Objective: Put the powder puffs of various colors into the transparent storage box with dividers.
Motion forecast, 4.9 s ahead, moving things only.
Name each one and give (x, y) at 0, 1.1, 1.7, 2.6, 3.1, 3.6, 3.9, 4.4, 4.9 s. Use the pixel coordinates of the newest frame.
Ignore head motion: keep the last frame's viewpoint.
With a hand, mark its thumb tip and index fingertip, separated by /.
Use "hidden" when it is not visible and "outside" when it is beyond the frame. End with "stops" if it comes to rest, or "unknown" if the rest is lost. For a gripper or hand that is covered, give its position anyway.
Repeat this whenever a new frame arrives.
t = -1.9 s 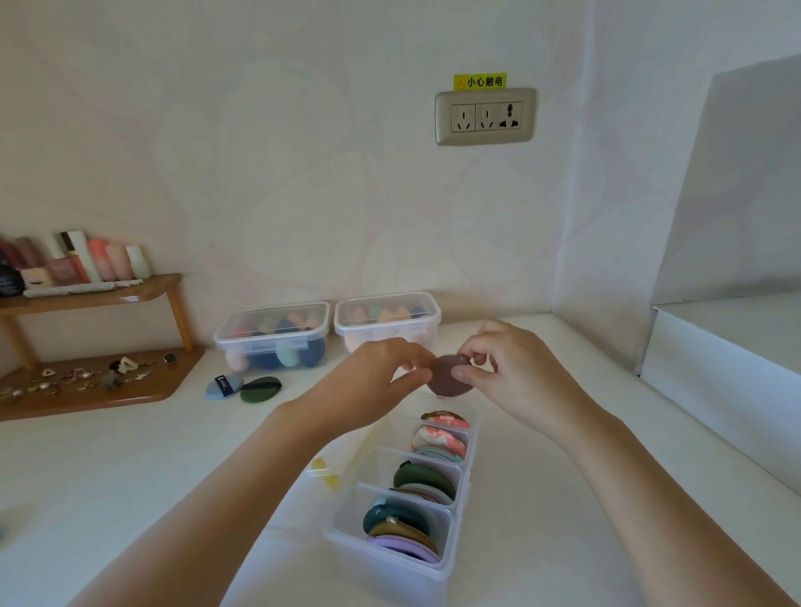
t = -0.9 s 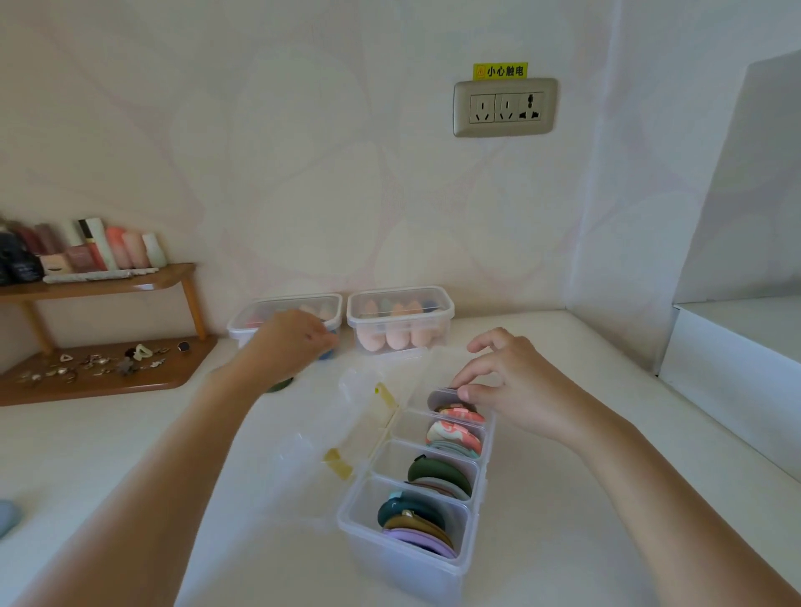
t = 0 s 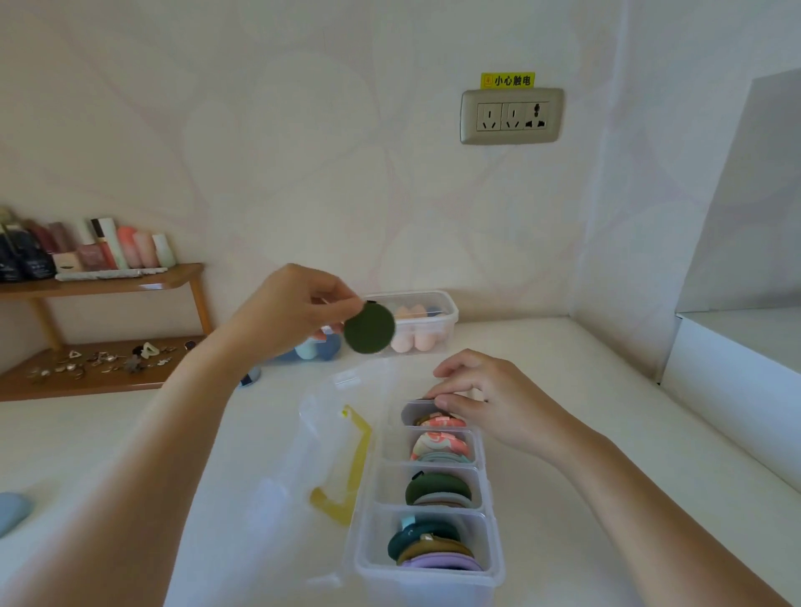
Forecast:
mauve-brown powder puff: (423, 411) (401, 424) stops
dark green powder puff: (369, 328) hidden (411, 400) (402, 409) (402, 410) hidden hidden hidden hidden
blue powder puff with dark strap: (252, 374) (252, 374) (263, 378) (274, 381) (359, 350) (404, 389) (409, 403) (399, 401) (416, 402)
clear divided storage box with yellow handle: (432, 486) (423, 501) stops
left hand: (359, 302)/(362, 310) (434, 391)/(438, 394) (271, 370)/(247, 370) (294, 391)/(276, 374) (364, 339)/(363, 335) (413, 385)/(417, 379) (415, 394)/(426, 395) (408, 379)/(391, 376) (418, 393)/(429, 390)
right hand: (436, 394)/(419, 394) (427, 404)/(430, 390) (428, 400)/(417, 393) (413, 410)/(426, 409) (413, 412)/(432, 406) (415, 410)/(432, 405) (410, 413)/(425, 393) (410, 409)/(416, 397) (429, 375)/(426, 382)

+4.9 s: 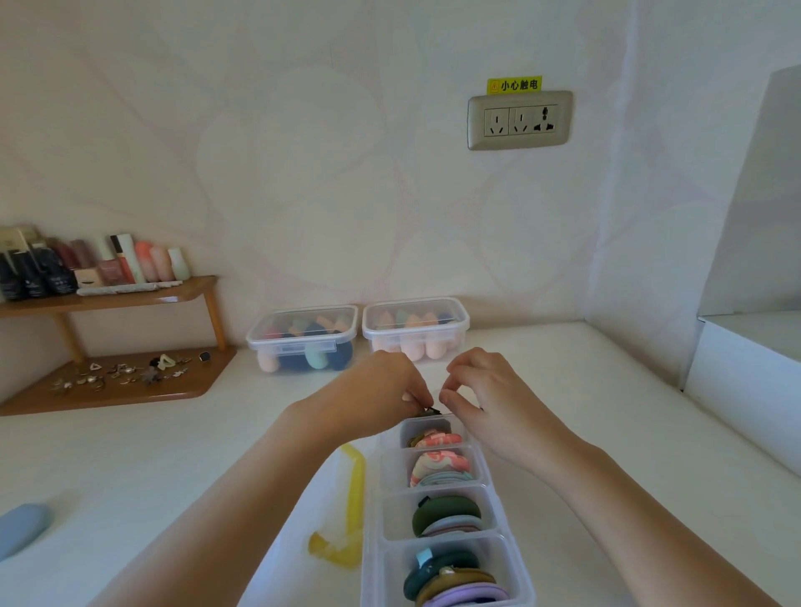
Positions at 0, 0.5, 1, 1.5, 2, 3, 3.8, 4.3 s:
plain light blue powder puff: (20, 529) (20, 529) (20, 529) (20, 529) (20, 529) (227, 415) (371, 410) (369, 418)
left hand: (430, 403)/(441, 400) (436, 403)/(425, 419) (435, 408)/(432, 422) (408, 415)/(427, 414) (223, 417)/(230, 398) (239, 404)/(246, 381) (372, 393)/(371, 372) (380, 395)/(379, 388)
right hand: (441, 384)/(438, 391) (462, 385)/(439, 401) (433, 408)/(429, 412) (420, 416)/(410, 420) (408, 415)/(404, 420) (383, 425)/(371, 426) (383, 422)/(376, 422) (383, 421)/(376, 420)

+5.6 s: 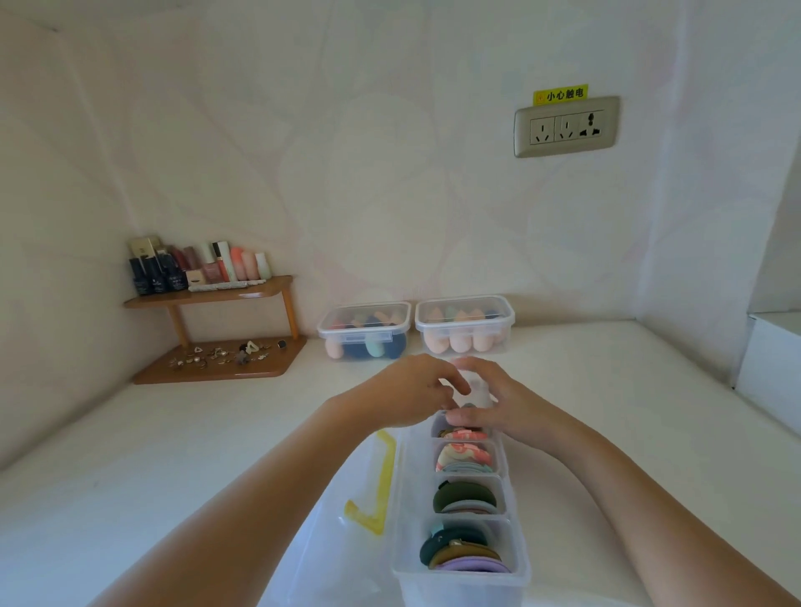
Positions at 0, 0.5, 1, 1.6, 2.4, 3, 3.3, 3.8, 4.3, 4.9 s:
clear divided storage box with yellow handle: (461, 494) (468, 456) (496, 429) (489, 420) (497, 415) (479, 425) (477, 424) (475, 423) (579, 389) (610, 335)
left hand: (452, 387)/(470, 388) (373, 381)/(356, 387) (394, 364)/(388, 383) (428, 323)/(437, 316) (466, 451)/(455, 369) (465, 431)/(444, 364) (459, 437)/(439, 363) (442, 431)/(433, 361) (517, 392)/(492, 333) (449, 376)/(435, 335)
right hand: (440, 411)/(446, 361) (479, 388)/(492, 368) (524, 348)/(545, 333) (564, 360)/(548, 371) (570, 354)/(551, 363) (529, 421)/(518, 381) (531, 424)/(519, 377) (535, 417)/(522, 372) (539, 431)/(524, 373) (604, 361)/(586, 317)

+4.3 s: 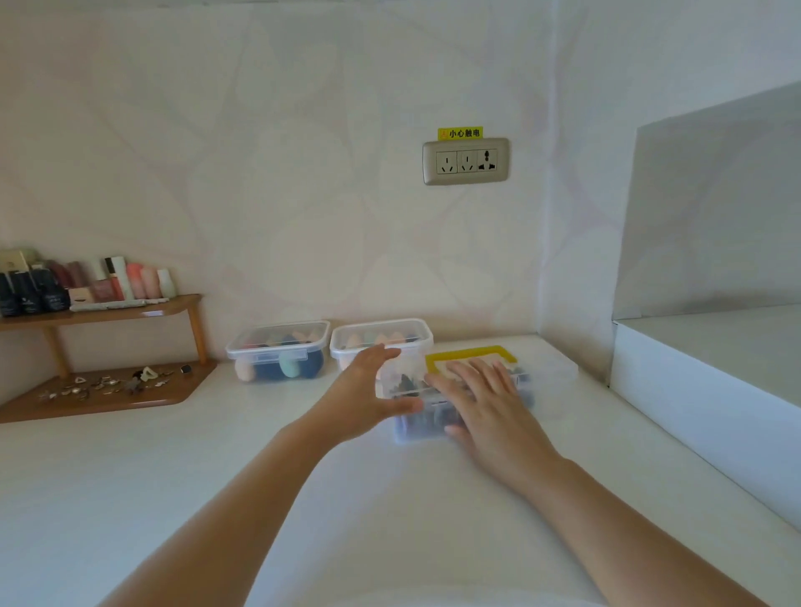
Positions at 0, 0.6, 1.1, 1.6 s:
clear divided storage box with yellow handle: (476, 392) (511, 346) (494, 329) (492, 326)
left hand: (422, 399)/(401, 345) (365, 392)/(351, 352) (387, 387)/(384, 357) (245, 358)/(209, 351)
right hand: (447, 438)/(430, 381) (507, 370)/(491, 331) (490, 342)/(476, 302) (461, 340)/(454, 308)

